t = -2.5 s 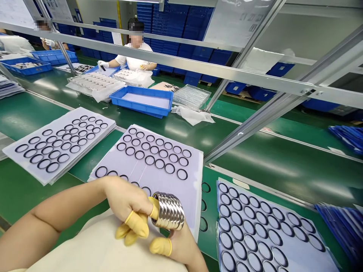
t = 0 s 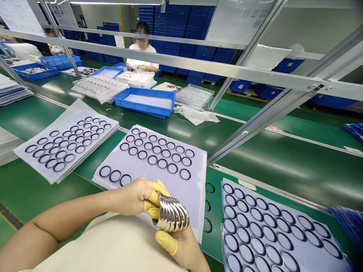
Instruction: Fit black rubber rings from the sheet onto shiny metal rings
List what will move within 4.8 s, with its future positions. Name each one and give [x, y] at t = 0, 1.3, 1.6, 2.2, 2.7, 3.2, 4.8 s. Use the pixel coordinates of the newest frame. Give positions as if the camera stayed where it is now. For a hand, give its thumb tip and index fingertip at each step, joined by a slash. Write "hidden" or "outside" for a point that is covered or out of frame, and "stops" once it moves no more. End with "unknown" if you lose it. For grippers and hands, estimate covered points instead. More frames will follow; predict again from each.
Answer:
stack of shiny metal rings: [171, 214] [170, 213] [175, 213] [171, 212] [172, 205] [178, 204] [180, 194]
left hand: [162, 206]/[161, 220] [148, 223]/[146, 226] [156, 231]/[148, 235] [154, 221]/[161, 226] [169, 210]/[160, 211] [174, 203]/[168, 212] [179, 192]/[175, 189]
right hand: [158, 236]/[151, 208] [151, 223]/[151, 225] [155, 250]/[149, 196] [155, 244]/[161, 188] [165, 225]/[166, 184] [190, 215]/[169, 186] outside

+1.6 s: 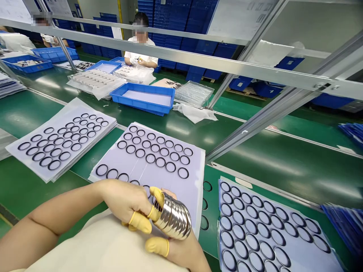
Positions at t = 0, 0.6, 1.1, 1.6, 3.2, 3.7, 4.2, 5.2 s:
stack of shiny metal rings: [172, 217] [169, 215] [170, 207] [175, 207] [178, 193] [177, 196] [173, 182] [152, 180]
small bunch of shiny metal rings: hidden hidden hidden hidden outside outside [261, 259] [188, 211]
left hand: [152, 236]/[144, 239] [151, 226]/[158, 229] [166, 214]/[157, 214] [172, 205]/[166, 215] [177, 191]/[173, 189] [176, 194]/[173, 191] [171, 181]/[169, 182] [150, 179]/[150, 178]
right hand: [151, 256]/[146, 199] [151, 250]/[158, 190] [162, 230]/[164, 185] [188, 219]/[167, 188] outside outside [258, 256]/[255, 250] [185, 217]/[186, 212]

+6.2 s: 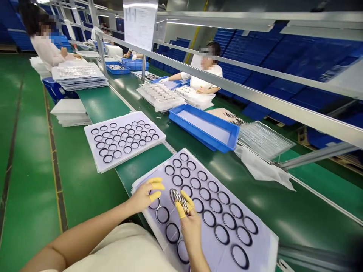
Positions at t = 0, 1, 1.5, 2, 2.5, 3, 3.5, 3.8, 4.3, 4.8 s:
shiny metal ring: [170, 170] [170, 170] [170, 170] [170, 170] [170, 170] [169, 167] [181, 190] [211, 254] outside outside
shiny metal ring: [240, 256] [240, 256] [240, 256] [240, 256] [240, 256] [250, 267] [250, 262] outside outside outside
left hand: [159, 194]/[165, 191] [156, 187]/[158, 187] [163, 195]/[163, 195] [174, 214]/[174, 210] [169, 180]/[173, 178] [170, 171]/[168, 170] [180, 186]/[180, 185] [217, 254]/[213, 251] outside outside
right hand: [176, 202]/[175, 199] [185, 199]/[179, 196] [178, 213]/[179, 209] [184, 227]/[182, 221] [237, 264]/[238, 258] outside/[248, 268] [241, 257]/[237, 255] outside outside outside

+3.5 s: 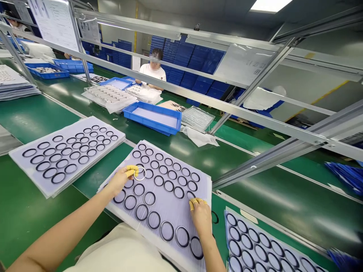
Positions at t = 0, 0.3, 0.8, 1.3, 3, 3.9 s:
shiny metal ring: [140, 173] [159, 204] [173, 225] [178, 212] hidden hidden
shiny metal ring: [196, 201] [176, 214] [181, 226] [198, 221] hidden hidden
left hand: [136, 170]/[138, 169] [161, 201]/[161, 201] [175, 219]/[171, 225] [172, 207]/[177, 200] [155, 174]/[153, 173] [164, 189]/[166, 187]
right hand: [191, 201]/[189, 201] [189, 217]/[182, 218] [195, 230]/[187, 232] [212, 227]/[205, 232] [194, 236]/[187, 229] [194, 230]/[188, 231]

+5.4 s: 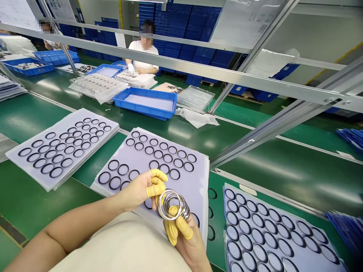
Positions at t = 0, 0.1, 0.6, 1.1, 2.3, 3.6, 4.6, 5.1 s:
stack of shiny metal rings: [176, 206] [177, 206] [182, 202] [181, 199] [189, 208] [200, 214] [216, 221] [220, 222]
shiny metal ring: [164, 169] [164, 169] [154, 165] [170, 186] hidden hidden hidden hidden
shiny metal ring: hidden hidden [164, 168] [164, 168] [164, 170] [192, 213] hidden hidden
shiny metal ring: [175, 175] [175, 175] [175, 175] [175, 175] [175, 175] [175, 175] [176, 174] [209, 216]
left hand: [169, 187]/[165, 183] [170, 186]/[167, 183] [152, 170]/[154, 170] [167, 169]/[166, 168] [160, 173]/[162, 175] [191, 203]/[185, 194] [174, 180]/[176, 183] [210, 200]/[200, 192]
right hand: [176, 216]/[170, 219] [179, 216]/[175, 225] [191, 207]/[185, 216] [184, 204]/[174, 205] [195, 214]/[188, 222] [203, 224]/[188, 217] [227, 231]/[216, 236] [229, 234]/[221, 247]

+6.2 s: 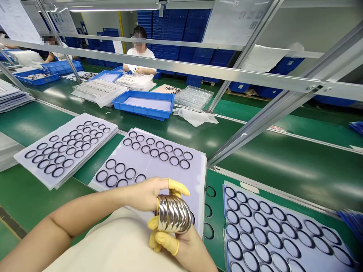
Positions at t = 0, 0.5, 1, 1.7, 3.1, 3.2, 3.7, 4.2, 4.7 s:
stack of shiny metal rings: [174, 214] [171, 219] [175, 216] [180, 217] [177, 213] [175, 212] [176, 207] [178, 212] [174, 220]
left hand: [170, 206]/[190, 196] [170, 212]/[183, 205] [152, 222]/[164, 228] [157, 236]/[164, 247] [169, 215]/[162, 219] [169, 215]/[163, 217] [170, 210]/[165, 213] [165, 205]/[167, 215] [136, 258]/[161, 245]
right hand: [156, 236]/[149, 229] [156, 240]/[146, 232] [159, 221]/[150, 206] [157, 264]/[154, 197] [162, 237]/[155, 221] [161, 233]/[156, 227] [163, 232]/[159, 230] [166, 235]/[157, 219] outside/[151, 202]

